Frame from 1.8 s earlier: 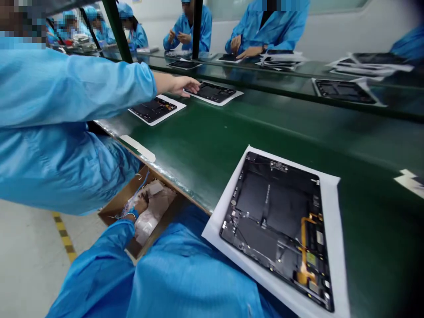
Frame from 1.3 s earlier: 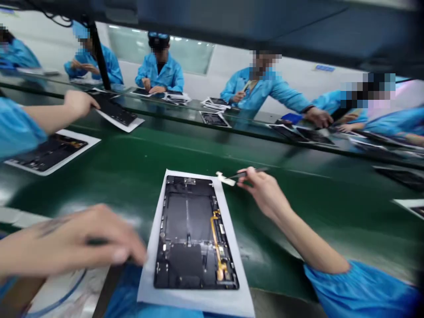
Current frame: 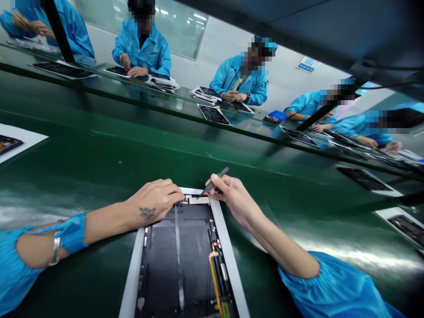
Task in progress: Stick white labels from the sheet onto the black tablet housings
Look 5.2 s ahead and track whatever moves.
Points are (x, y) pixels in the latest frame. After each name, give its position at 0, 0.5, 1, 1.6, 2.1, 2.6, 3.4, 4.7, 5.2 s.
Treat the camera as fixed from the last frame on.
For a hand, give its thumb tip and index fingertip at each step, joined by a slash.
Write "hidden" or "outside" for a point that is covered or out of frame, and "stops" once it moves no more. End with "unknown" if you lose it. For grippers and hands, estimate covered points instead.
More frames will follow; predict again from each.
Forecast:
black tweezers: (215, 181) (214, 181) (214, 182) (214, 181) (214, 181) (214, 182) (209, 193) (230, 189) (230, 190)
right hand: (211, 174)/(214, 193) (210, 174)/(215, 193) (210, 174)/(215, 193) (210, 174)/(214, 193) (209, 173)/(213, 192) (209, 174)/(211, 190) (203, 192)/(197, 197) (227, 182)/(221, 191) (227, 184)/(220, 193)

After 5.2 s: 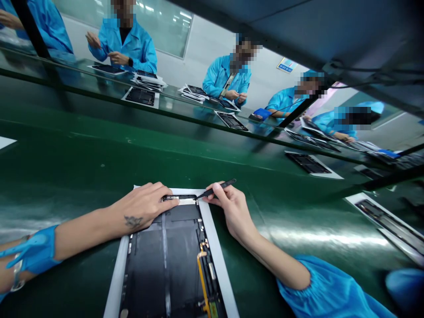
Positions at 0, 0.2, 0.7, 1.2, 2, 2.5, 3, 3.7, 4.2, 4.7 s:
black tablet housing on white paper: (171, 259) (171, 259) (171, 259) (171, 259) (171, 259) (171, 259) (171, 262) (174, 192) (168, 126) (167, 130)
black tweezers: (216, 188) (216, 188) (221, 180) (190, 194) (193, 195) (197, 214) (187, 210) (217, 190) (199, 209) (192, 205)
left hand: (156, 203)/(178, 202) (157, 202)/(178, 201) (165, 203)/(182, 200) (163, 205)/(177, 202) (160, 205)/(172, 206) (159, 203)/(172, 204) (164, 196)/(173, 199) (153, 137)/(149, 141) (151, 96)/(148, 84) unknown
right hand: (213, 183)/(207, 192) (212, 184)/(207, 192) (220, 176)/(208, 177) (195, 193)/(190, 199) (196, 198)/(195, 203) (194, 212)/(188, 209) (186, 208)/(175, 202) (214, 187)/(210, 196) (202, 200)/(199, 209) (193, 199)/(193, 206)

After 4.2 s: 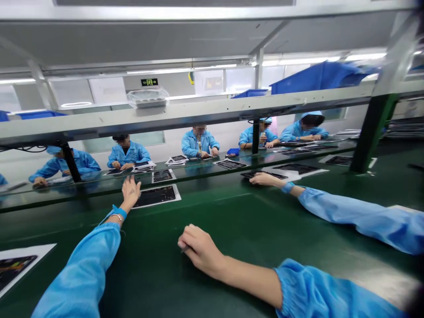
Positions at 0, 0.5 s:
left hand: (143, 182)/(140, 176) (146, 105)/(149, 95)

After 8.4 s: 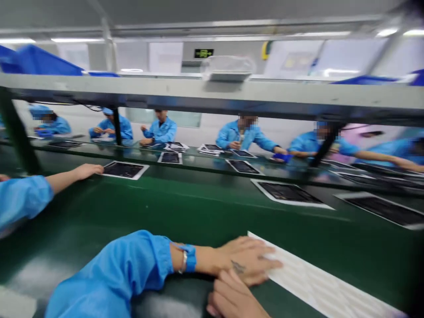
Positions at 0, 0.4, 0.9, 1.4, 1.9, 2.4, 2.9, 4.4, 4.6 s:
black tablet housing on white paper: (290, 193) (290, 193) (280, 190) (275, 191) (256, 191) (223, 199) (210, 292) stops
black tweezers: hidden outside hidden hidden hidden hidden (406, 280) (293, 264) (299, 242)
small white label: hidden hidden hidden hidden hidden hidden hidden (282, 280) (266, 250)
left hand: (272, 276)/(280, 265) (225, 257)/(239, 246) (229, 259)/(243, 248) (227, 253)/(241, 241) (214, 210)/(223, 203) (211, 202)/(213, 205) outside (263, 307)/(277, 297) (264, 311)/(279, 297)

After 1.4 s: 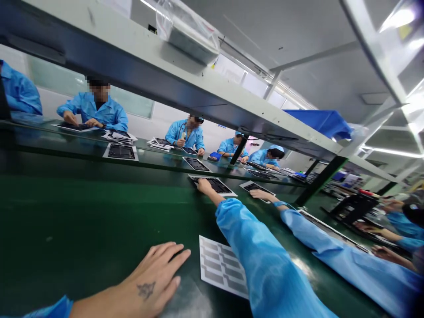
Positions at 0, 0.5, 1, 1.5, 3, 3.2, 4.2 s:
black tablet housing on white paper: (213, 186) (201, 188) (173, 206) outside outside stops
black tweezers: hidden hidden hidden (308, 263) (236, 266) (244, 246) (180, 232)
small white label: hidden hidden hidden hidden (228, 289) (218, 264) (169, 261)
left hand: (175, 273)/(189, 251) (162, 219)/(172, 207) (159, 212)/(161, 213) outside outside/(223, 309) outside/(225, 308) (142, 265)/(154, 269)
right hand: (194, 187)/(196, 184) (179, 194)/(181, 189) (174, 212)/(171, 209) (304, 245)/(276, 259) (227, 262)/(230, 278) (240, 243)/(234, 250) (170, 228)/(177, 243)

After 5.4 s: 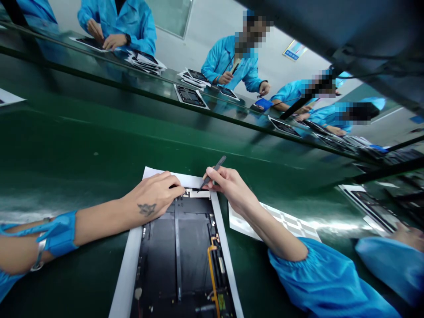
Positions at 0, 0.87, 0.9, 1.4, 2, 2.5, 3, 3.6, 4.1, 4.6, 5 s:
black tweezers: (213, 172) (212, 172) (212, 172) (217, 178) (211, 190) (223, 187) (235, 184) (233, 185) (231, 186) (206, 190) (188, 193)
left hand: (173, 191)/(182, 196) (171, 191)/(183, 194) (171, 191)/(184, 193) (170, 190)/(186, 193) (170, 190)/(185, 194) (173, 191)/(185, 196) (168, 192)/(194, 194) (171, 192)/(193, 195) (173, 193)/(193, 195) (185, 196)/(204, 194) (170, 193)/(183, 193)
right hand: (205, 167)/(208, 182) (204, 167)/(208, 183) (204, 167)/(208, 183) (210, 171)/(208, 183) (202, 189)/(195, 191) (215, 185)/(208, 191) (231, 177)/(223, 185) (226, 180)/(218, 188) (224, 180)/(217, 190) (221, 177)/(213, 182) (193, 192)/(192, 197)

